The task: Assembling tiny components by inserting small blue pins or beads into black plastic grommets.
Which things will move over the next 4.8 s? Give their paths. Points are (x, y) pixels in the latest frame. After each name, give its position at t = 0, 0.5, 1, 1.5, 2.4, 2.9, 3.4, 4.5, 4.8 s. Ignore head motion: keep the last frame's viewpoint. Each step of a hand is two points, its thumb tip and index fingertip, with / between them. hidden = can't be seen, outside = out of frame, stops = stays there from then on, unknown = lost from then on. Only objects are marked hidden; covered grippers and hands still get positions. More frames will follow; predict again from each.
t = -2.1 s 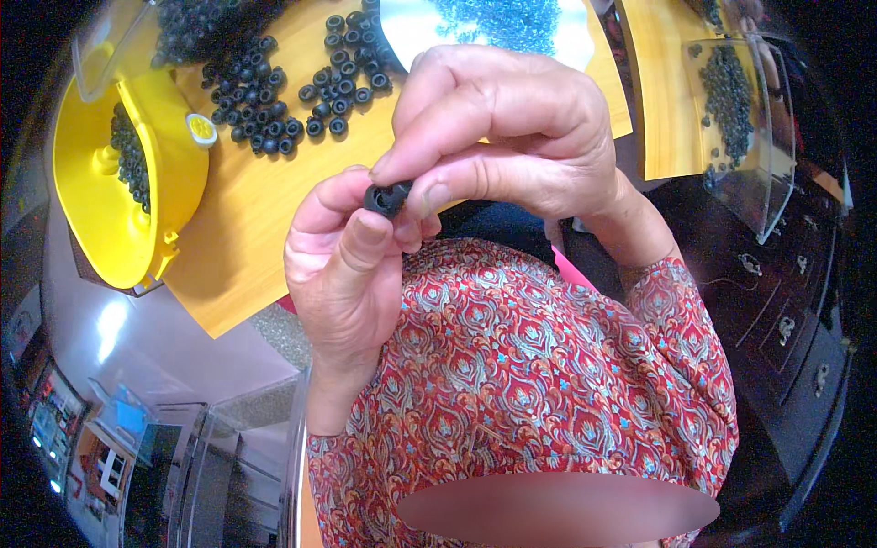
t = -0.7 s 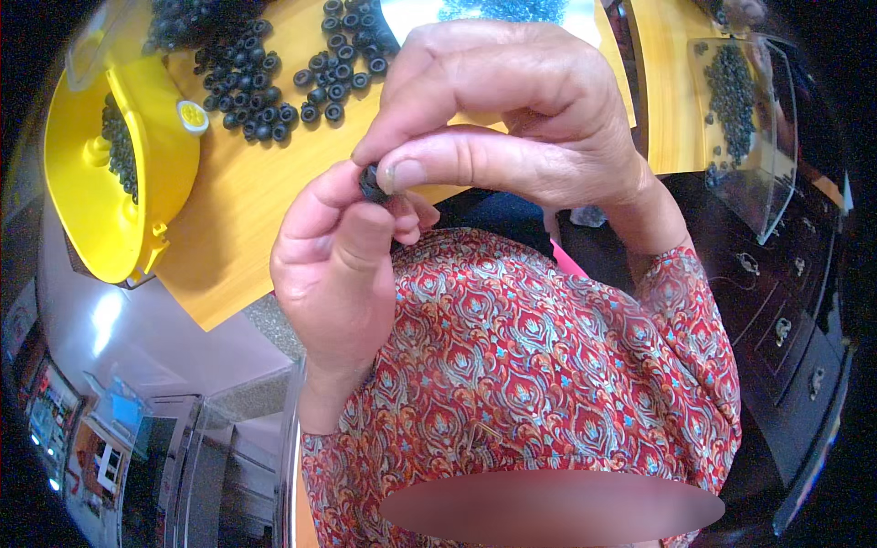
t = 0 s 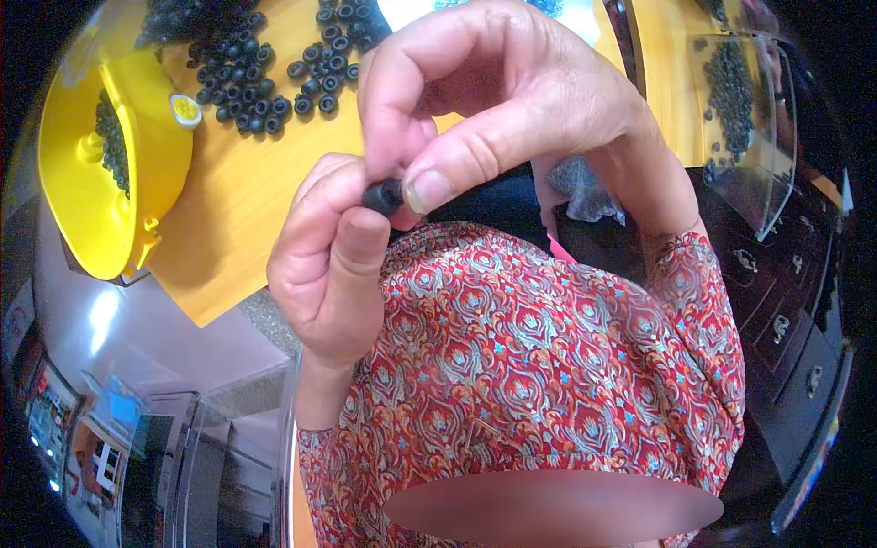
round black plastic grommet: (381, 199) (374, 212) (388, 227) (389, 222) (382, 199) (361, 180) (343, 163) (359, 179) (365, 169)
small black plastic plunger pin: (397, 190) (399, 207) (409, 225) (408, 217) (406, 204) (384, 178) (365, 154) (383, 164) (395, 154)
left hand: (368, 236)/(382, 159) (352, 274)/(377, 162) (363, 290)/(373, 171) (377, 251)/(387, 187) (340, 218)/(375, 145) (384, 266)/(391, 177) (300, 187)/(347, 123) (364, 204)/(344, 142) (382, 198)/(348, 142)
right hand: (471, 177)/(402, 154) (492, 219)/(385, 194) (442, 255)/(354, 229) (403, 232)/(325, 200) (434, 225)/(375, 189) (420, 256)/(402, 219) (386, 177)/(351, 132) (412, 172)/(391, 133) (423, 174)/(407, 133)

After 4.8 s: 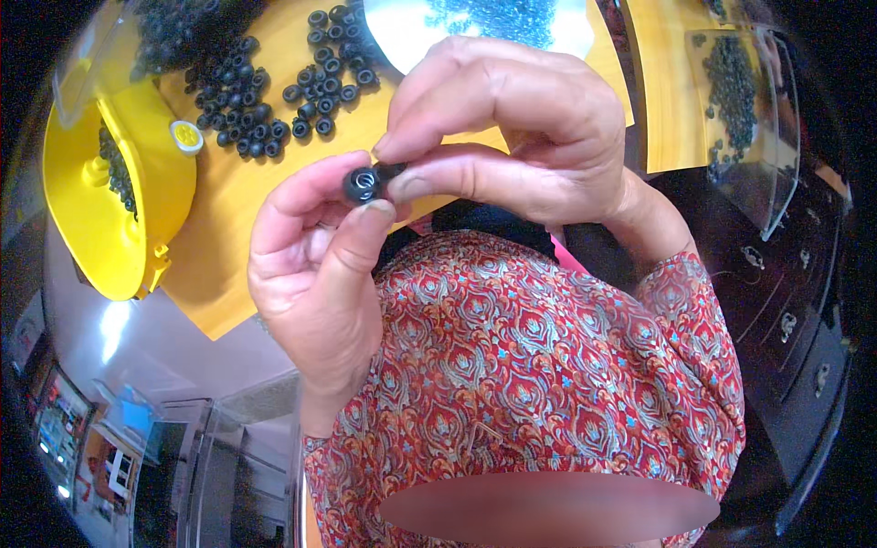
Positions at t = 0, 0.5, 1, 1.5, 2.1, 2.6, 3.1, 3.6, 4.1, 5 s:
small black plastic plunger pin: (389, 171) (385, 165) (392, 172) (399, 179) (400, 174) (390, 185) (376, 201) (372, 192) (375, 196) (385, 184)
small bluish metal spring: (364, 181) (367, 187) (371, 188) (374, 188) (383, 182) (374, 184) (364, 187) (355, 189) hidden hidden
left hand: (379, 213)/(345, 159) (380, 213)/(352, 160) (359, 210)/(359, 150) (352, 209)/(366, 152) (370, 205)/(376, 151) (360, 204)/(369, 154) (330, 212)/(363, 156) (302, 202)/(372, 157) (322, 207)/(381, 168) (304, 182)/(378, 159)
right hand: (417, 189)/(399, 151) (414, 176)/(398, 144) (417, 192)/(394, 165) (427, 189)/(409, 158) (424, 185)/(410, 155) (426, 197)/(404, 170) (417, 209)/(397, 179) (422, 197)/(408, 169) (421, 224)/(302, 152) (381, 179)/(344, 157)

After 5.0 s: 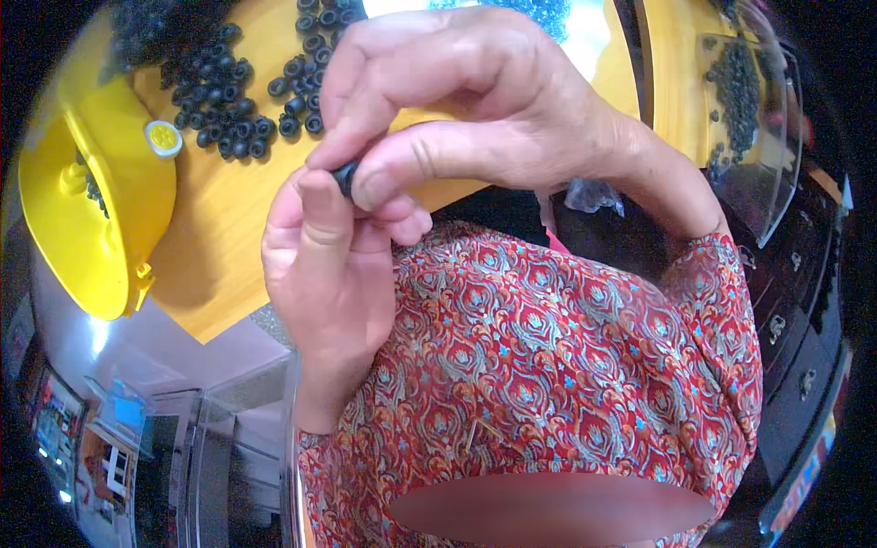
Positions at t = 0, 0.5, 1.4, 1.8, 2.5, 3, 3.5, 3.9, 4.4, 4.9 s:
round black plastic grommet: (347, 178) (374, 181) (383, 197) (385, 196) (384, 191) (386, 205) (406, 204) (423, 235) (433, 252) (394, 226)
small black plastic plunger pin: (391, 191) (393, 184) (400, 190) (415, 170) (408, 179) (410, 193) (425, 195) (452, 238) (436, 236) (421, 233)
small bluish metal spring: hidden hidden hidden (385, 197) (386, 205) (386, 211) (408, 225) (425, 237) (408, 231) (390, 225)
left hand: (298, 186)/(377, 157) (312, 185)/(388, 152) (360, 214)/(370, 154) (363, 219)/(370, 152) (377, 224)/(370, 158) (373, 240)/(372, 180) (387, 231)/(382, 180) (400, 249)/(404, 203) (398, 264)/(419, 190) (348, 241)/(391, 192)
right hand: (385, 183)/(343, 159) (408, 193)/(364, 163) (427, 204)/(401, 169) (447, 186)/(413, 156) (437, 194)/(407, 157) (436, 200)/(414, 166) (449, 221)/(416, 177) (486, 259)/(411, 230) (469, 289)/(405, 241) (435, 251)/(389, 228)

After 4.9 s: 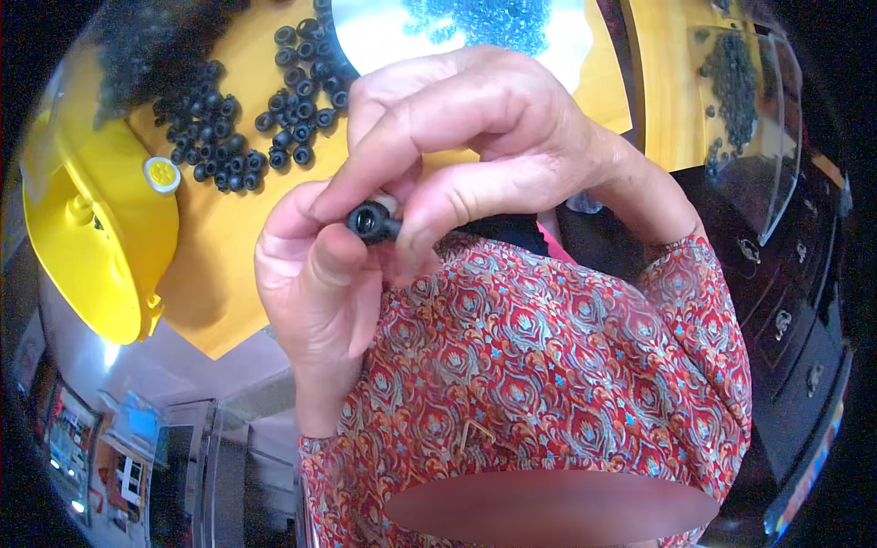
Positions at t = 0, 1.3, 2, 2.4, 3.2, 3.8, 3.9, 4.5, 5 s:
round black plastic grommet: (369, 222) (347, 188) (373, 199) (366, 187) (355, 163) (358, 175) (354, 182) (349, 159) (343, 138)
small black plastic plunger pin: (393, 227) (373, 171) (423, 157) (416, 163) (402, 169) (395, 173) (393, 173) hidden hidden
small bluish metal spring: (366, 221) (350, 188) hidden hidden (357, 165) hidden hidden hidden (323, 137)
left hand: (323, 236)/(370, 190) (320, 211)/(340, 157) (386, 224)/(313, 154) (364, 207)/(314, 138) (334, 172)/(360, 137) (335, 187)/(347, 153) (322, 188)/(347, 155) (312, 154)/(354, 115) (294, 150)/(327, 108)
right hand: (408, 245)/(363, 223) (400, 179)/(395, 155) (432, 166)/(400, 147) (425, 178)/(392, 164) (397, 177)/(368, 135) (394, 192)/(369, 163) (384, 193)/(360, 158) (386, 183)/(349, 158) (371, 159)/(343, 131)

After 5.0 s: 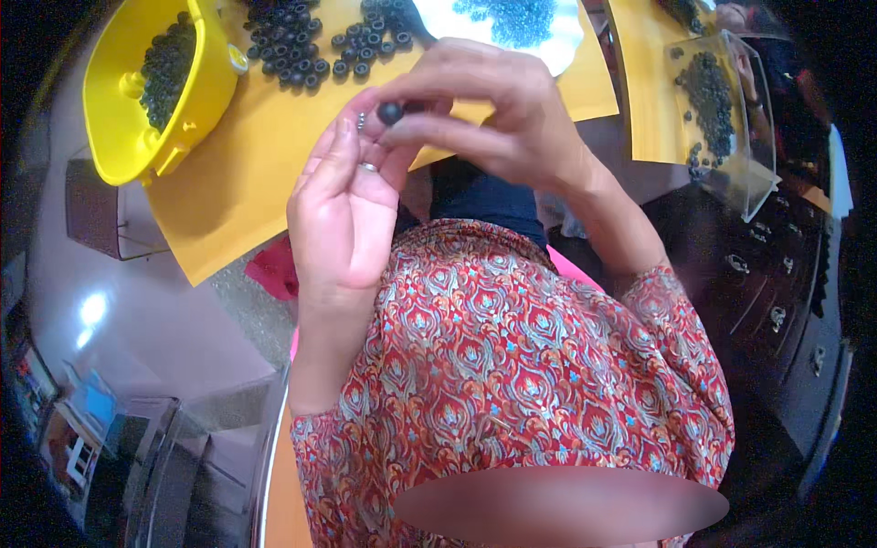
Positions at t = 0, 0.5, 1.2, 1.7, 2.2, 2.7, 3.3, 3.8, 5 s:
round black plastic grommet: (391, 112) (395, 142) (395, 161) (402, 184) (367, 159) (378, 180) (397, 190) (386, 180) (385, 188)
small bluish metal spring: (362, 121) hidden hidden (370, 214) (393, 208) (393, 219) stops
left hand: (334, 125)/(370, 97) (361, 143)/(388, 124) (372, 172)/(403, 131) (420, 198)/(397, 153) (335, 166)/(379, 144) (347, 180)/(384, 157) (357, 184)/(396, 154) (344, 178)/(391, 165) (345, 193)/(387, 167)
right hand: (411, 136)/(393, 105) (411, 153)/(406, 124) (484, 125)/(447, 107) (446, 172)/(432, 156) (437, 188)/(433, 153) (413, 204)/(411, 163) (422, 201)/(414, 174) (409, 198)/(395, 166) (425, 202)/(419, 162)

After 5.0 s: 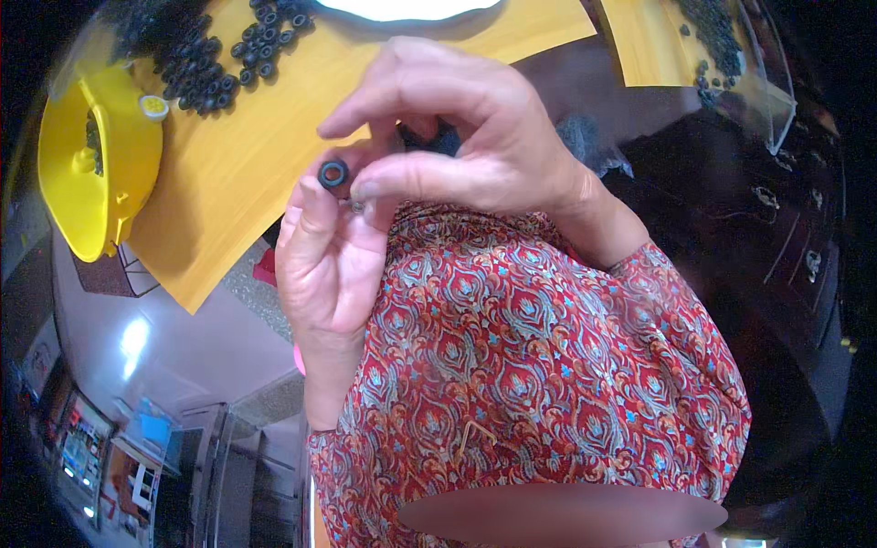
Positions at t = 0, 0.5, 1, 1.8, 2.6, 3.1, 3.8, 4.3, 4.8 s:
round black plastic grommet: (333, 173) (326, 161) (338, 146) (330, 156) (295, 148) (306, 148) (322, 156) (329, 157) (307, 147)
small bluish metal spring: (356, 204) (355, 201) (352, 200) (355, 197) (344, 189) (346, 186) (332, 151) (334, 156) (307, 147)
left hand: (291, 190)/(331, 150) (279, 176)/(316, 139) (306, 173)/(336, 136) (297, 174)/(331, 143) (267, 164)/(311, 127) (277, 163)/(314, 113) (300, 174)/(304, 140) (306, 174)/(309, 141) (276, 166)/(323, 135)
right hand: (373, 180)/(353, 139) (350, 165)/(327, 128) (356, 141)/(330, 138) (361, 152)/(335, 123) (368, 202)/(374, 176) (365, 202)/(366, 175) (359, 154)/(351, 130) (356, 156)/(349, 125) (393, 123)/(356, 109)

